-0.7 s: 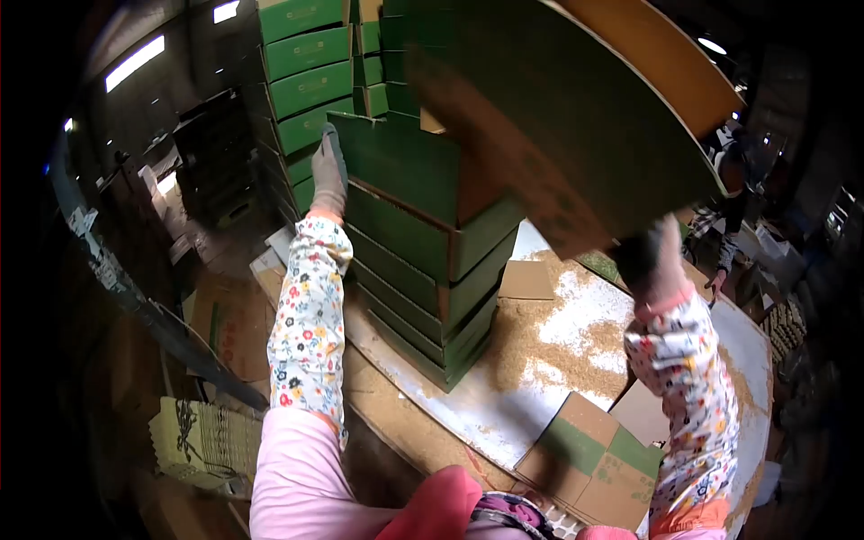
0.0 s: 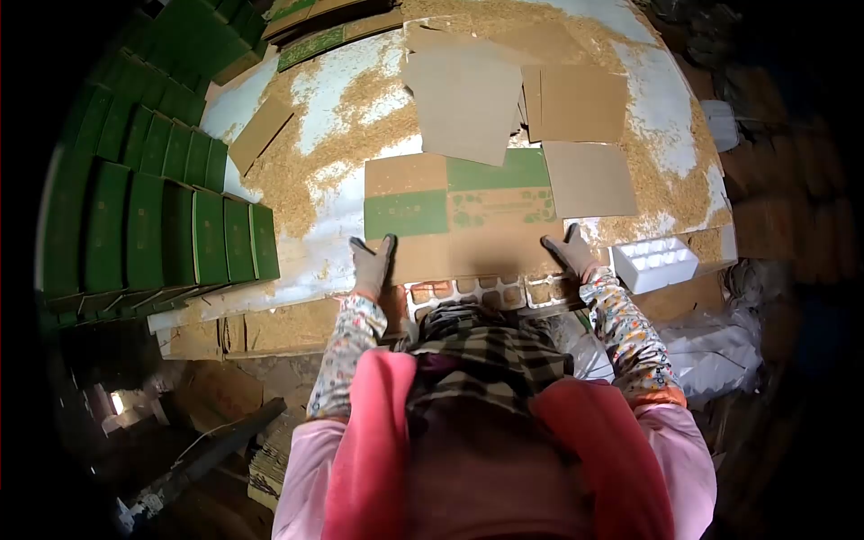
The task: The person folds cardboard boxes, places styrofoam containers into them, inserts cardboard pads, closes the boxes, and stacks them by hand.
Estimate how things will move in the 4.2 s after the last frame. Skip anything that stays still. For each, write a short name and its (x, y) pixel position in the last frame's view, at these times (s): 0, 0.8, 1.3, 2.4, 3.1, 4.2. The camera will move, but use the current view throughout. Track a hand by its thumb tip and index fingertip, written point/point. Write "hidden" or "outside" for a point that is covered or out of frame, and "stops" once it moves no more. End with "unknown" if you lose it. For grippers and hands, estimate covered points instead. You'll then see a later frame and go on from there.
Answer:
green and brown cardboard box: (463, 216) (487, 195) (474, 207) (490, 161) (484, 165) (519, 180)
white styrofoam container: (655, 265) (655, 265) (655, 265) (583, 83) (587, 64) (486, 182)
flat cardboard pad: (590, 180) (590, 180) (590, 180) (590, 180) (590, 180) (610, 172)
left hand: (389, 241)/(345, 235) (480, 257)/(460, 235) (431, 193)/(384, 172) (390, 178)/(385, 147) (390, 172)/(376, 145) (416, 146)/(402, 132)
right hand: (547, 236)/(571, 215) (516, 155)/(562, 119) (523, 236)/(527, 178) (581, 68)/(579, 73) (625, 81)/(612, 81) (588, 173)/(612, 146)

